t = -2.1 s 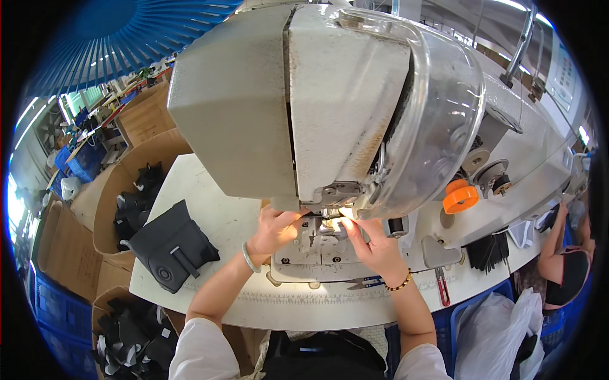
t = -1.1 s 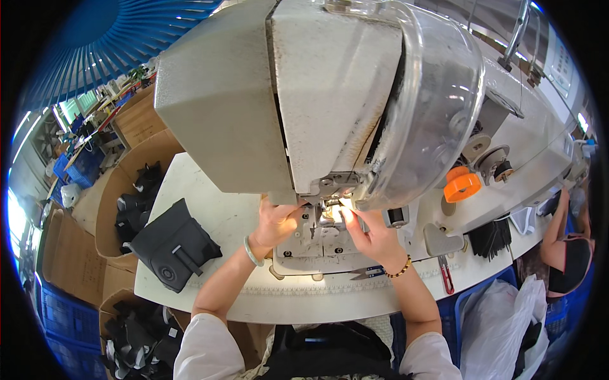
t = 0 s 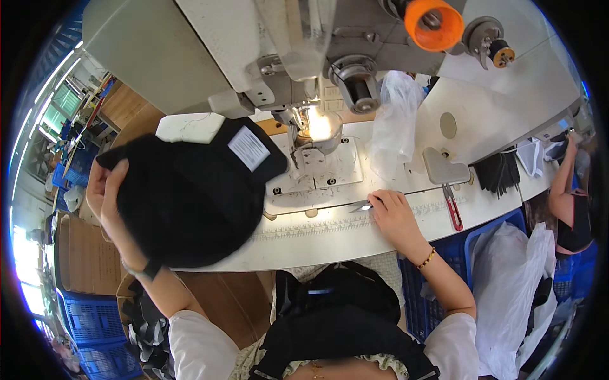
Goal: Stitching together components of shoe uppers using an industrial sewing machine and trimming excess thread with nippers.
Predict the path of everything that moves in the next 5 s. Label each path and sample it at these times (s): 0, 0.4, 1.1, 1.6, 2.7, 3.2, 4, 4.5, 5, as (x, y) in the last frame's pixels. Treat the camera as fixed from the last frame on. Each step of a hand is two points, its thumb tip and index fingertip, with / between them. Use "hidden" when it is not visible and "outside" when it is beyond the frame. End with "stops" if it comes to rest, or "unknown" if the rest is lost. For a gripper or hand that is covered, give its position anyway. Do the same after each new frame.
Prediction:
black shoe upper with white label: (186, 198) (287, 257) (293, 259) (290, 259) (286, 253) (279, 254) (276, 251) (275, 238) (173, 164)
blue-handled thread nippers: (369, 206) (377, 185) (327, 178) (326, 192) (326, 189) (284, 207) (273, 194) (280, 178) (442, 222)
left hand: (129, 160)/(130, 155) (265, 187)/(267, 189) (283, 187)/(279, 196) (281, 189)/(283, 192) (251, 216)/(241, 205) (240, 210)/(245, 202) (236, 206)/(245, 195) (232, 193)/(239, 189) (136, 196)/(139, 185)
right hand: (377, 212)/(370, 197) (382, 192)/(376, 176) (328, 193)/(318, 167) (327, 202)/(324, 176) (309, 202)/(322, 190) (284, 224)/(286, 198) (274, 208)/(276, 189) (277, 194)/(282, 173) (408, 225)/(403, 216)

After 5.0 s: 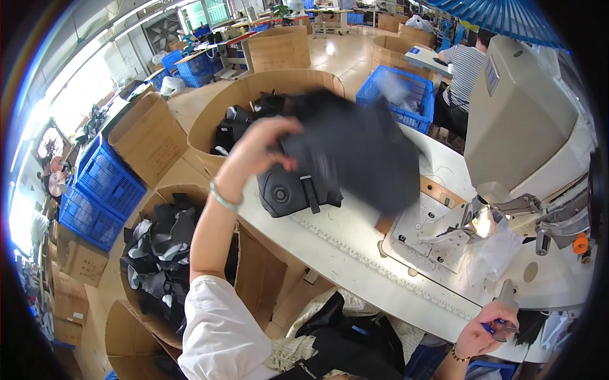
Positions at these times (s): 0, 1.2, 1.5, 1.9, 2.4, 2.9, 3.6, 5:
black shoe upper with white label: (295, 188) (366, 198) (379, 284) (398, 297) (380, 310) (365, 312) (423, 181) (448, 196)
blue-handled thread nippers: (499, 329) (489, 306) stops
left hand: (300, 146)/(301, 137) (328, 164)/(338, 168) (374, 262)/(392, 199) (388, 257)/(399, 243) (391, 256)/(391, 244) (390, 260)/(391, 245) (426, 150)/(427, 137) (435, 185)/(444, 177)
right hand: (479, 320)/(480, 312) (387, 216)/(413, 186) (395, 251)/(412, 214) (418, 277)/(416, 278) (415, 275)/(425, 265) (404, 278)/(417, 260) (497, 230)/(507, 218) (480, 214)/(488, 200)

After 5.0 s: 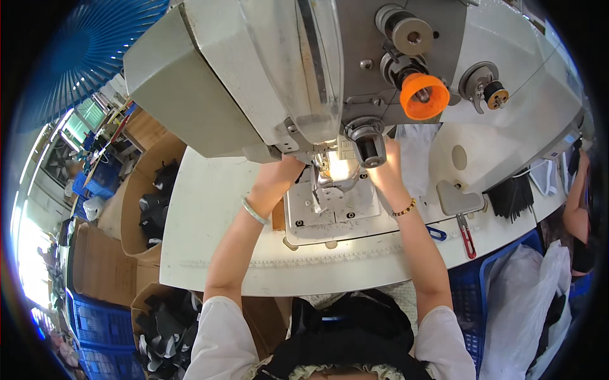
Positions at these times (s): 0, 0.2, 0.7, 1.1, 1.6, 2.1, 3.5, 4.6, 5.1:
black shoe upper with white label: (306, 163) (309, 171) (310, 174) (313, 174) (326, 178) (329, 184) (334, 188) stops
left hand: (298, 160)/(301, 146) (298, 170)/(301, 162) (293, 180)/(302, 161) (293, 180)/(303, 160) (290, 191)/(300, 164) (295, 189)/(305, 173) stops
right hand: (358, 152)/(355, 134) (358, 155)/(356, 140) (359, 161)/(353, 146) (366, 161)/(357, 148) (367, 168)/(358, 158) (368, 170)/(358, 160) (373, 180)/(369, 175) (372, 176)/(370, 170) (378, 179)/(366, 168)

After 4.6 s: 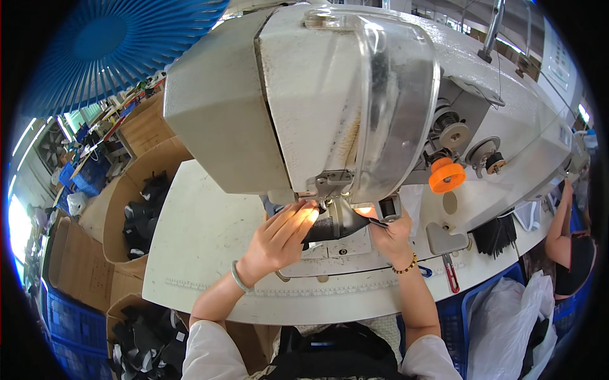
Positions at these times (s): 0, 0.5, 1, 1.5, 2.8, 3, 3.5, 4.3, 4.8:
black shoe upper with white label: (333, 224) (334, 226) (334, 225) (329, 222) (323, 219) (322, 219) (314, 211) (313, 216) (296, 207)
left hand: (293, 228)/(308, 215) (295, 226)/(308, 215) (294, 226)/(308, 213) (294, 230)/(308, 212) (299, 221)/(316, 218) (298, 219)/(316, 217) (298, 214)/(308, 211) (299, 212)/(308, 209) (288, 190)/(291, 181)
right hand: (368, 217)/(368, 213) (373, 220)/(364, 210) (370, 218)/(367, 212) (373, 217)/(366, 201) (362, 217)/(365, 204) (363, 219)/(367, 204) (365, 204)/(366, 192) (365, 200)/(361, 192) (350, 184)/(349, 172)

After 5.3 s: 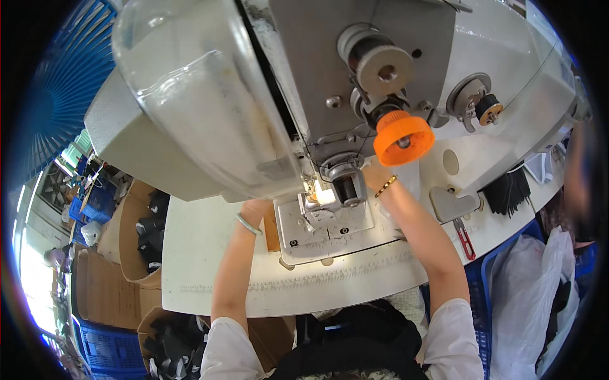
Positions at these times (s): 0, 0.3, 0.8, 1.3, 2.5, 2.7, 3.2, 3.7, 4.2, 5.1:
black shoe upper with white label: (289, 190) (290, 188) (290, 186) (293, 193) (316, 204) (317, 207) (314, 206) (318, 211) stops
left hand: (265, 164)/(278, 159) (282, 172)/(280, 160) (275, 173)/(273, 159) (285, 193)/(283, 182) (297, 207)/(305, 197) (297, 212)/(305, 202) (296, 213)/(303, 202) (295, 217)/(304, 206) stops
right hand: (326, 164)/(331, 159) (331, 158)/(337, 152) (341, 165)/(346, 163) (349, 175)/(353, 173) (343, 211)/(343, 191) (341, 212)/(337, 193) (345, 208)/(331, 191) (347, 212)/(336, 198) (346, 213)/(340, 195) (343, 214)/(342, 195)

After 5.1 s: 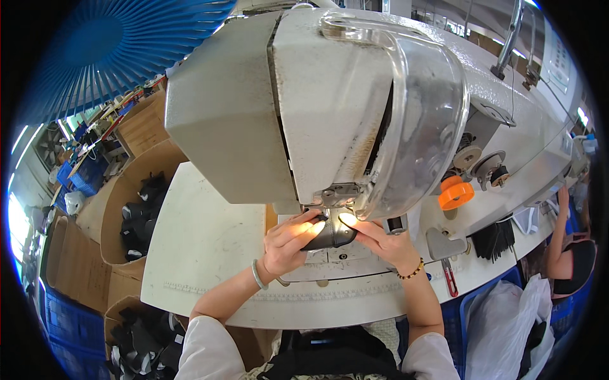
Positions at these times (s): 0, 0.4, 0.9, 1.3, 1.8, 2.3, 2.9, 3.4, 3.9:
left hand: (303, 237)/(320, 228) (300, 238)/(319, 228) (300, 236)/(318, 224) (300, 234)/(318, 224) (300, 235)/(318, 225) (299, 233)/(318, 219) (297, 235)/(314, 228) (295, 229)/(314, 224) (298, 224)/(315, 217)
right hand: (351, 240)/(355, 223) (353, 237)/(349, 221) (353, 233)/(349, 218) (353, 235)/(349, 221) (354, 236)/(352, 226) (362, 233)/(366, 229) (347, 242)/(350, 226) (346, 239)/(349, 226) (346, 234)/(350, 222)

